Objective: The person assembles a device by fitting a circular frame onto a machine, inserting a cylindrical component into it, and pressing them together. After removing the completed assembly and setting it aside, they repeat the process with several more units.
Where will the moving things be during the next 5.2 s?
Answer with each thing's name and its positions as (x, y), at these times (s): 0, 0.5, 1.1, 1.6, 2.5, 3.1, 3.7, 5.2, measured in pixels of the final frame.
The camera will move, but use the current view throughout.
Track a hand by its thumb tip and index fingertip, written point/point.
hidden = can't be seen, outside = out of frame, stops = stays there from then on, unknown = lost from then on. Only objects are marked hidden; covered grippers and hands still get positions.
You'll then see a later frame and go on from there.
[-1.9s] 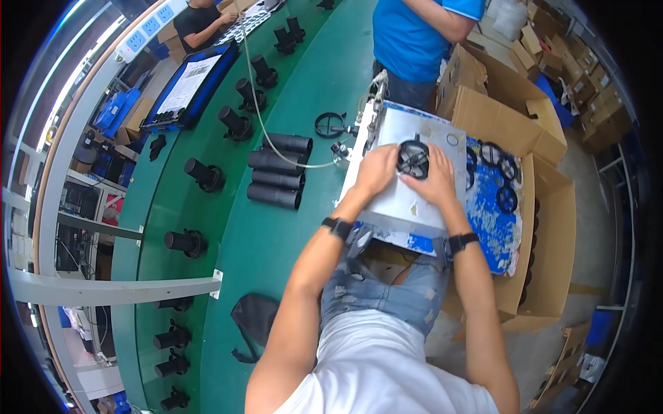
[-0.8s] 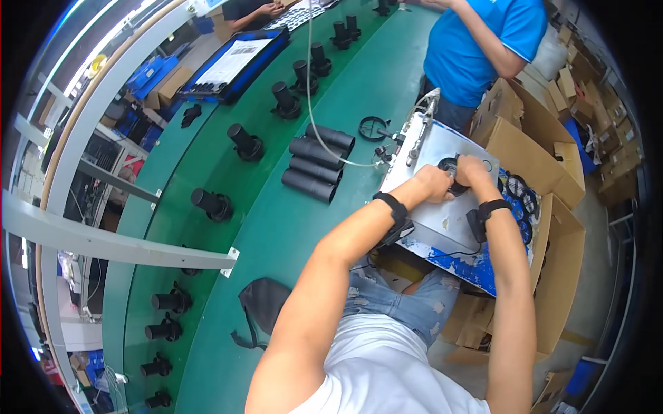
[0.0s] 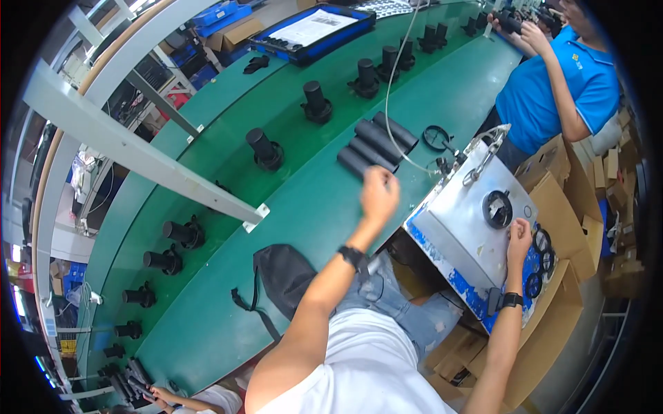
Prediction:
black circular spoked frame: (497, 209) (497, 209) (497, 209) (497, 209) (497, 209) (497, 209) (497, 209) (411, 236)
black cylindrical tube: (356, 165) (351, 179) (488, 247) (533, 212) (506, 196) (506, 200) (508, 202) (422, 223)
left hand: (396, 180)/(384, 172) (357, 175)/(346, 174) (452, 237)/(470, 251) (450, 243)/(458, 255) (439, 262)/(445, 268) (451, 258)/(455, 262) (454, 215)/(458, 216) (416, 253)/(413, 199)
right hand: (510, 218)/(511, 221) (512, 215)/(512, 214) (519, 239)/(512, 216) (545, 207)/(552, 199) (497, 192)/(510, 183) (499, 193)/(506, 192) (500, 192)/(507, 195) (421, 253)/(433, 211)

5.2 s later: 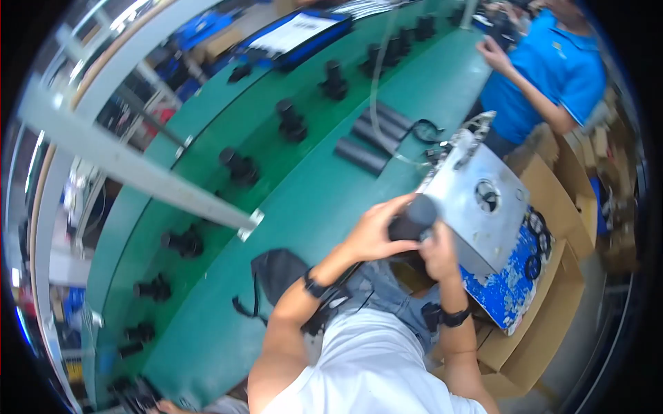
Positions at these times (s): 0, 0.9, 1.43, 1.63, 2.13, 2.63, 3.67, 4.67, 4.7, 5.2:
black circular spoked frame: (406, 231) (271, 153) (296, 134) stops
black cylindrical tube: (415, 217) (262, 139) (289, 120) stops
black circular spoked frame: (532, 267) (528, 264) (509, 280) (497, 303) (508, 306) (512, 306) (478, 251) (469, 248) (469, 246) (478, 211)
left hand: (412, 247)/(405, 194) (267, 136)/(242, 137) (512, 413)/outside outside outside outside (474, 229)/(469, 236) (468, 225)/(464, 226) (468, 224)/(464, 224) (475, 213)/(481, 194)
right hand: (417, 246)/(426, 205) (507, 267)/(521, 260) (507, 287)/(515, 280) (503, 303)/(511, 299) (517, 310)/(524, 306) (529, 312)/(535, 306) (494, 268)/(489, 242) (468, 252)/(476, 238) (468, 251)/(476, 239) (476, 216)/(484, 208)

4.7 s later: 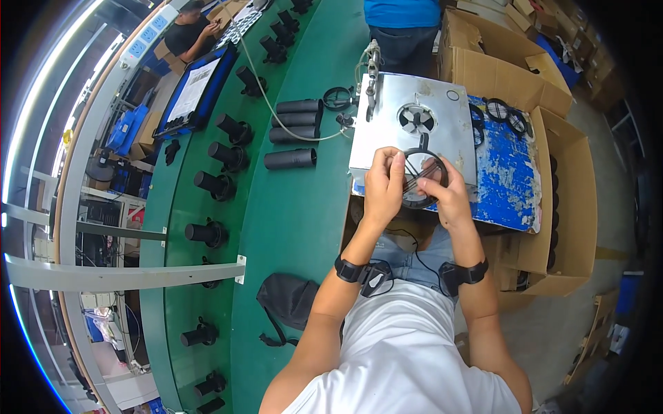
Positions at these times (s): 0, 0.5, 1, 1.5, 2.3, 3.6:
black circular spoked frame: (420, 178) (422, 136) (423, 120) (419, 116) (412, 119) (420, 116)
left hand: (402, 159)/(402, 160) (416, 141)/(411, 119) (414, 115)/(412, 97) (407, 114)/(406, 95) (332, 79)/(329, 88) (426, 138)/(417, 130)
right hand: (421, 183)/(425, 166) (422, 143)/(427, 130) (423, 127)/(433, 107) (410, 137)/(433, 101) (408, 137)/(436, 104) (432, 116)/(433, 107)

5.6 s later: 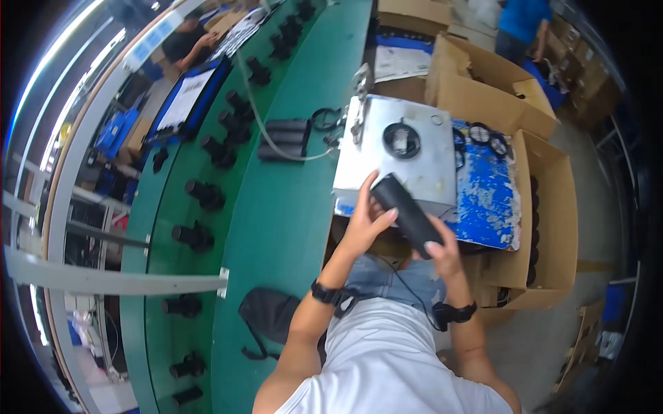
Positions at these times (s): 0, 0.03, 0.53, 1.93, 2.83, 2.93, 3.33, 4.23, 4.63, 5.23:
black circular spoked frame: (401, 141) (401, 141) (401, 141) (401, 141) (401, 141) (401, 141) (401, 141) (399, 115) (350, 222) (201, 237)
black cylindrical tube: (407, 215) (410, 219) (413, 208) (382, 111) (385, 112) (384, 112) (386, 116) (386, 86) (290, 229) (188, 228)
left hand: (382, 214)/(370, 182) (391, 213)/(379, 175) (393, 202)/(399, 182) (380, 176)/(380, 165) (384, 178)/(384, 172) (384, 180)/(385, 173) (355, 158)/(358, 154) (312, 121)/(311, 124) (371, 233)/(342, 186) (193, 219)/(178, 230)
right hand: (427, 245)/(417, 216) (436, 245)/(419, 219) (446, 229)/(451, 208) (411, 135)/(416, 111) (395, 130)/(399, 115) (398, 133)/(398, 118) (399, 130)/(401, 124) (428, 94)/(427, 87) (342, 226)/(336, 176) (444, 225)/(442, 214)

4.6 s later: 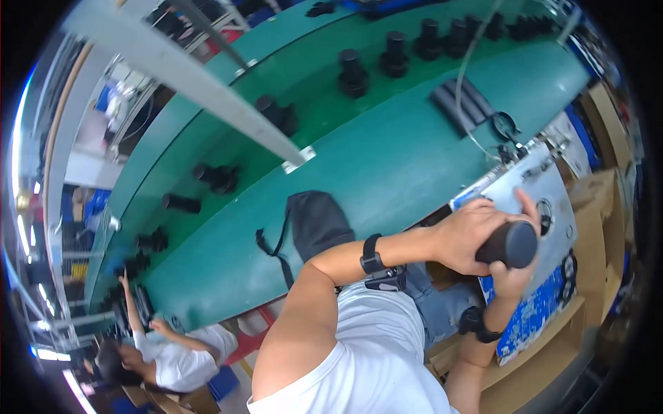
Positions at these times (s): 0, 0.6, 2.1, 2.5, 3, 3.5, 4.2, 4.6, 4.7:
black circular spoked frame: (491, 248) (320, 107) (337, 108) stops
black cylindrical tube: (510, 244) (314, 87) (338, 93) stops
black circular spoked frame: hidden hidden (516, 307) (497, 302) (496, 285) (522, 247) (538, 216) stops
left hand: (491, 270)/(510, 215) (327, 85)/(301, 81) (525, 292)/(515, 296) (498, 297)/(488, 320) (498, 262)/(489, 270) (521, 249)/(537, 228) (537, 206)/(546, 191) (538, 198)/(546, 189) (536, 186)/(542, 182)
right hand: (506, 262)/(520, 207) (504, 301)/(509, 291) (511, 344)/(533, 337) (504, 308)/(513, 280) (494, 289)/(506, 272) (522, 251)/(535, 239) (540, 220)/(553, 214) (524, 219)/(556, 216) (525, 220)/(557, 217)

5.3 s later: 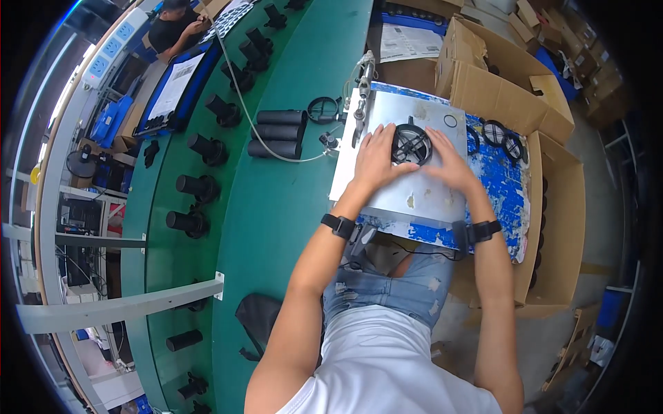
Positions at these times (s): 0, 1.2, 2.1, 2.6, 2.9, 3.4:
left hand: (414, 170)/(390, 126) (325, 122)/(325, 118) (400, 163)/(398, 148) (410, 170)/(400, 159) (404, 170)/(398, 154) (194, 228)/(184, 223)
right hand: (420, 169)/(429, 129) (403, 161)/(422, 126) (413, 136)/(416, 120) (417, 139)/(417, 129) (414, 135)/(424, 130) (447, 129)/(447, 133)

